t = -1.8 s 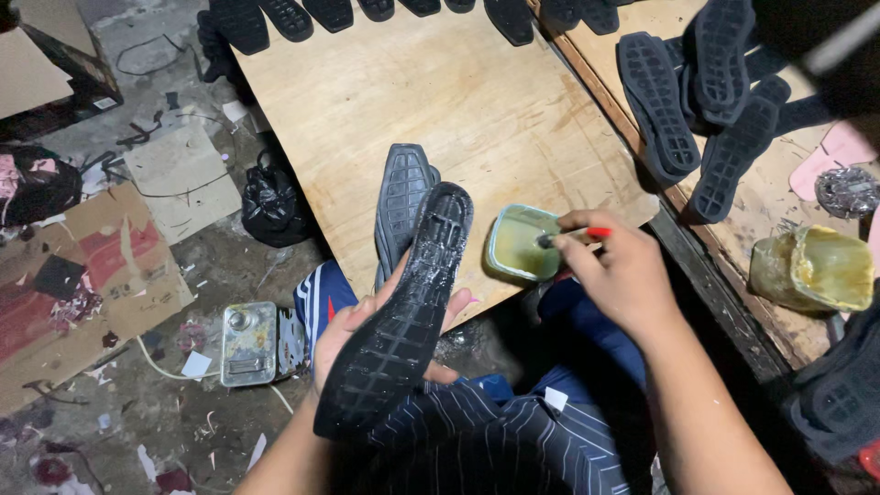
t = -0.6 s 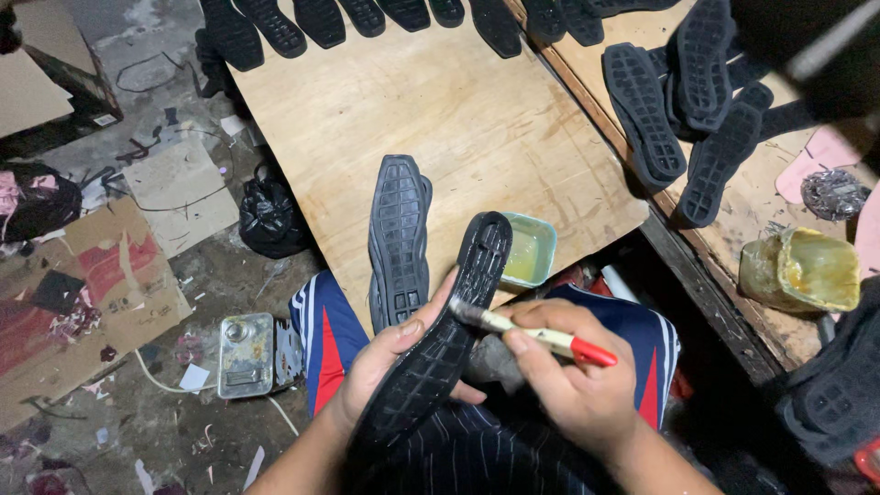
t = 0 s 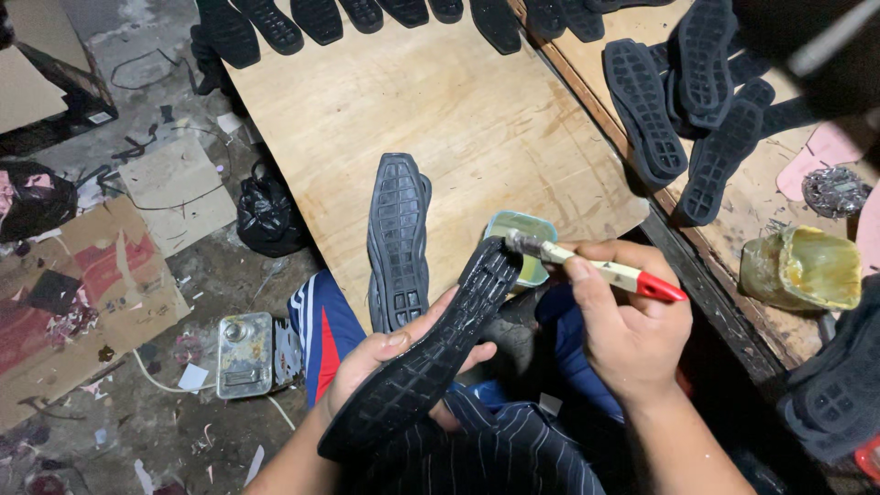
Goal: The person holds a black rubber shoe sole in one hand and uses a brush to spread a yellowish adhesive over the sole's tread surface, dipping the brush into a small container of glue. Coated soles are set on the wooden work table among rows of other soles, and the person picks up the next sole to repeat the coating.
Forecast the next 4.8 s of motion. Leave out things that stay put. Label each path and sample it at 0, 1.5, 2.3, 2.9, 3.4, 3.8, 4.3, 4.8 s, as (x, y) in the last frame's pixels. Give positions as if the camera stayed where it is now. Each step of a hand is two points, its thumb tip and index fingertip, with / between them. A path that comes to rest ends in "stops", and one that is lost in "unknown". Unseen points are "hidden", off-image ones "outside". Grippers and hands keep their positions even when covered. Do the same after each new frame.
black rubber shoe sole: (432, 355) (408, 343) (426, 327) (432, 270) (432, 244) (450, 234) (433, 212) (404, 232)
glue brush with red-tipped handle: (594, 268) (552, 298) (464, 375) (484, 354) (464, 387) (476, 343) (473, 375) (539, 409)
left hand: (400, 341)/(464, 295) (362, 329)/(436, 276) (393, 317)/(440, 264) (374, 247)/(447, 222) (365, 226)/(438, 195) (380, 211)/(456, 182) (351, 195)/(429, 157) (300, 232)/(391, 177)
right hand: (577, 268)/(586, 253) (546, 325)/(546, 304) (463, 405)/(458, 380) (474, 368)/(469, 344) (456, 395)/(454, 370) (469, 365)/(465, 340) (468, 399)/(465, 378) (518, 401)/(521, 390)

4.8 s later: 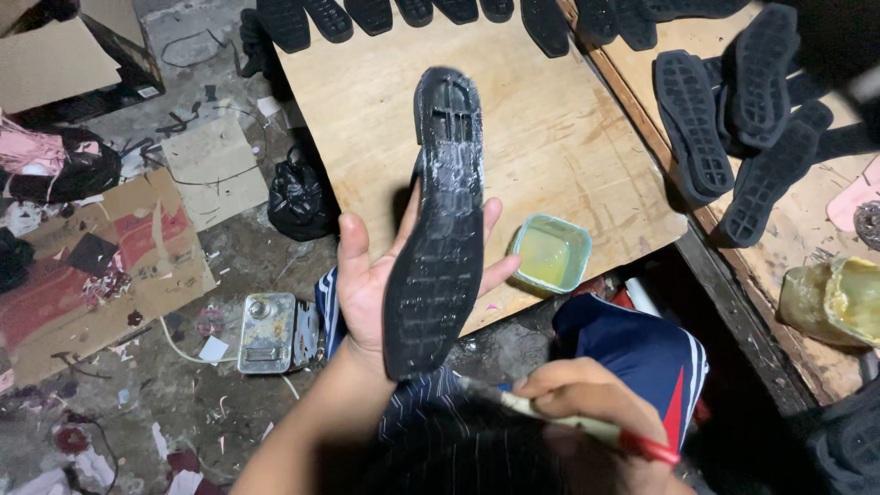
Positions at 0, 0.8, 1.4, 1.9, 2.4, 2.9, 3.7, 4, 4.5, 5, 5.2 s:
black rubber shoe sole: (441, 227) (461, 304) (461, 328) (364, 260) (338, 127) (332, 120) stops
black rubber shoe sole: (432, 235) (432, 235) (432, 235) (432, 235) (432, 235) (432, 235) (432, 235) (432, 235) (435, 240) (342, 328) (348, 373)
glue brush with red-tipped handle: (564, 417) (631, 280) (659, 257) (682, 329) (678, 325) (677, 325) (678, 324) (676, 323) (651, 295) (567, 253) (582, 249)
left hand: (340, 217)/(434, 171) (374, 273)/(482, 240) (378, 299)/(485, 278) (316, 219)/(366, 207) (304, 71)/(326, 79) (287, 66)/(304, 84) (306, 90)/(309, 91) (299, 102)/(282, 94) (457, 324)/(421, 278) (292, 322)/(248, 282) (273, 286)/(336, 276)
right hand: (542, 406)/(548, 396) (605, 284)/(615, 268) (649, 257)/(649, 246) (687, 317)/(677, 313) (681, 307)/(668, 302) (679, 304)/(668, 298) (679, 305)/(667, 298) (677, 307)/(666, 303) (649, 298)/(651, 285) (555, 258)/(564, 249) (574, 250)/(580, 238)

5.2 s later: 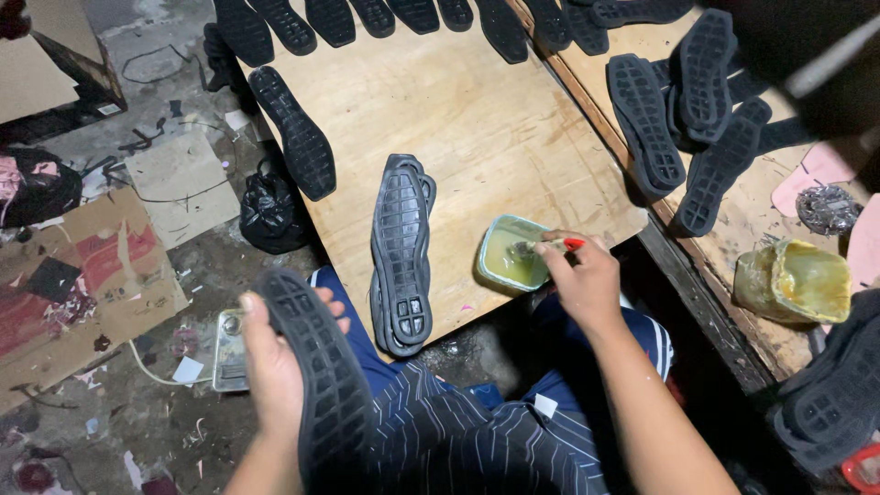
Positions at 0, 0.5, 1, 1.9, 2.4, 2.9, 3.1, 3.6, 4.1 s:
black rubber shoe sole: (322, 378) (393, 364) (443, 359) (436, 347) (456, 333) (460, 333) (451, 333) (413, 343) (418, 337)
glue brush with red-tipped handle: (550, 246) (586, 288) (578, 325) (562, 310) (563, 300) (570, 290) (538, 324) (573, 289) (538, 346)
left hand: (244, 298)/(309, 285) (377, 347)/(429, 312) (432, 371)/(472, 295) (414, 357)/(451, 289) (435, 374)/(463, 290) (441, 368)/(467, 284) (440, 358)/(460, 278) (400, 317)/(446, 273) (376, 348)/(449, 277)
right hand: (543, 247)/(548, 236) (577, 293)/(572, 278) (560, 334)/(567, 320) (543, 319)/(556, 302) (549, 298)/(557, 292) (562, 287)/(561, 280) (525, 327)/(528, 314) (551, 291)/(558, 278) (516, 339)/(525, 327)

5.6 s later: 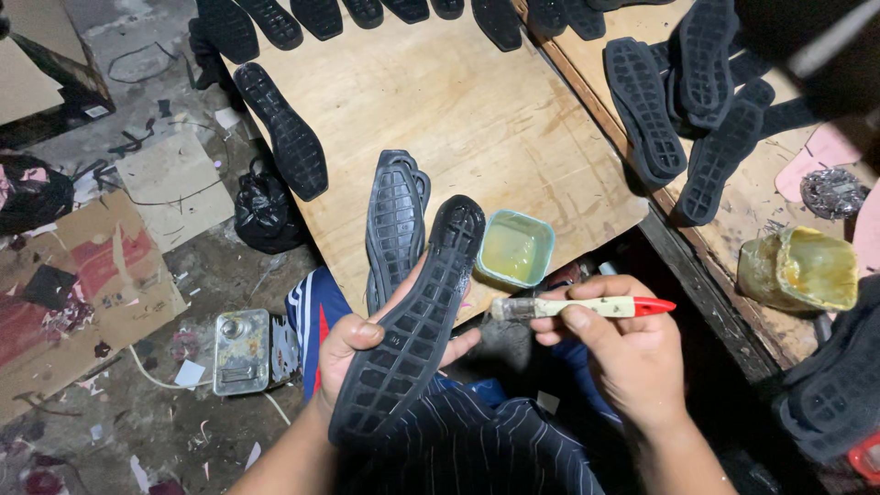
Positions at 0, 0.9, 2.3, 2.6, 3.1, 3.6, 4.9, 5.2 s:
black rubber shoe sole: (417, 323) (437, 313) (431, 224) (428, 207) (443, 203) (467, 231) (472, 239) (488, 263)
glue brush with red-tipped handle: (580, 308) (542, 321) (566, 340) (533, 370) (531, 353) (528, 357) (536, 390) (528, 348)
left hand: (369, 337)/(444, 255) (391, 330)/(456, 254) (390, 254)/(424, 168) (394, 247)/(416, 152) (401, 244)/(429, 148) (422, 241)/(465, 168) (429, 241)/(479, 176) (439, 234)/(499, 205)
right hand: (578, 310)/(576, 293) (528, 333)/(533, 317) (540, 343)/(551, 323) (509, 362)/(520, 346) (507, 357)/(515, 335) (510, 369)/(517, 347) (516, 406)/(515, 388) (505, 355)/(504, 334)

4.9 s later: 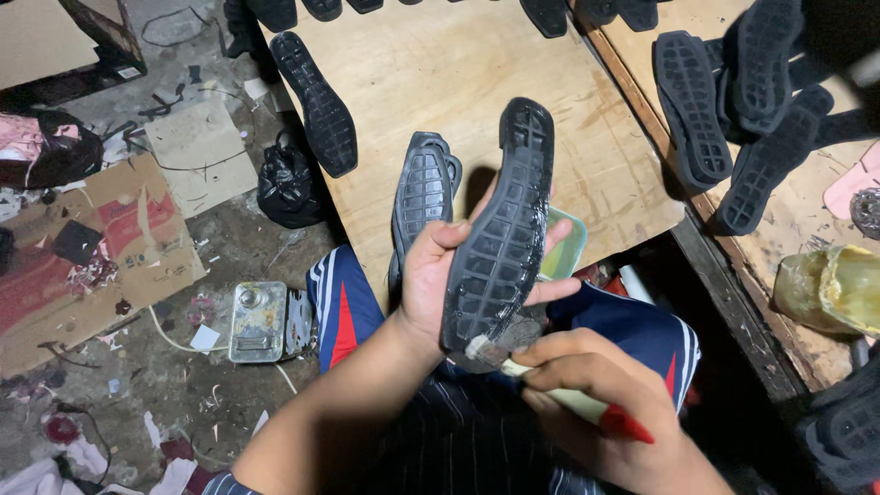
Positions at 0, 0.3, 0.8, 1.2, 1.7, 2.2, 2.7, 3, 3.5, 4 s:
black rubber shoe sole: (505, 230) (517, 256) (460, 233) (426, 271) (455, 279) (491, 272) (491, 281) (490, 308) stops
glue brush with red-tipped handle: (558, 389) (555, 346) (674, 303) (562, 254) (617, 290) (556, 325) (538, 361) (612, 288) (592, 307) (602, 294)
left hand: (461, 227)/(517, 165) (471, 222)/(532, 196) (358, 214)/(465, 172) (327, 233)/(430, 185) (374, 240)/(464, 204) (425, 249)/(493, 204) (416, 248)/(500, 215) (402, 253)/(517, 239) (399, 258)/(521, 256) (405, 263)/(522, 260)
right hand: (536, 402)/(538, 385) (530, 350)/(532, 329) (647, 304)/(647, 288) (552, 257)/(559, 244) (612, 286)/(609, 274) (538, 329)/(549, 314) (521, 366)/(533, 347) (591, 294)/(604, 275) (582, 300)/(596, 282) (585, 298)/(597, 277)

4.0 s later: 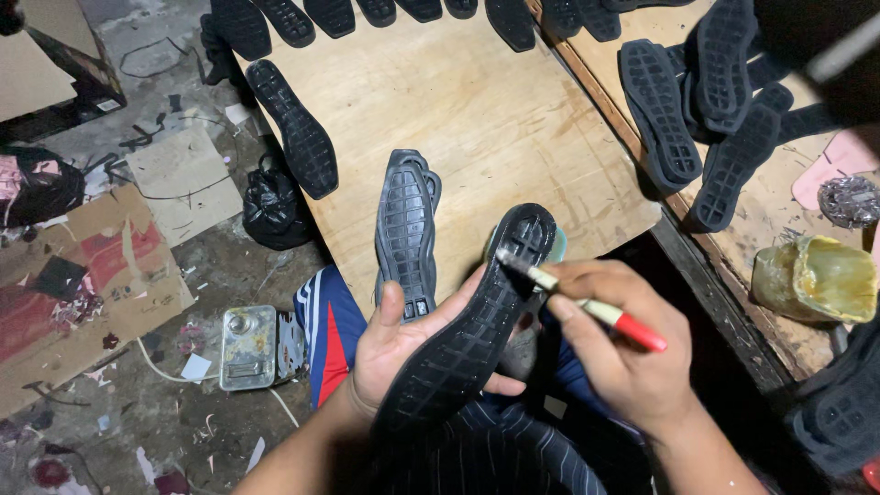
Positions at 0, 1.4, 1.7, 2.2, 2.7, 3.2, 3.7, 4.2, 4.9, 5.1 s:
black rubber shoe sole: (470, 327) (450, 219) (440, 219) (447, 230) (458, 280) (401, 313) (390, 330) (432, 339) (426, 356) (424, 357)
glue brush with red-tipped handle: (580, 300) (497, 374) (480, 395) (512, 338) (535, 276) (575, 248) (578, 255) (539, 305) (528, 334) (586, 259)
left hand: (385, 282)/(503, 271) (367, 187)/(453, 150) (354, 185)/(437, 144) (354, 201)/(449, 161) (378, 244)/(472, 213) (290, 285)/(420, 243) (306, 286)/(410, 254) (389, 298)/(460, 274) (386, 313)/(469, 303) (379, 315)/(473, 305)
right hand: (565, 305)/(574, 284) (505, 393)/(480, 387) (483, 415)/(467, 408) (497, 360)/(497, 332) (513, 289)/(517, 269) (563, 259)/(569, 243) (564, 266)/(571, 249) (516, 313)/(517, 291) (507, 324)/(510, 307) (554, 265)/(555, 254)

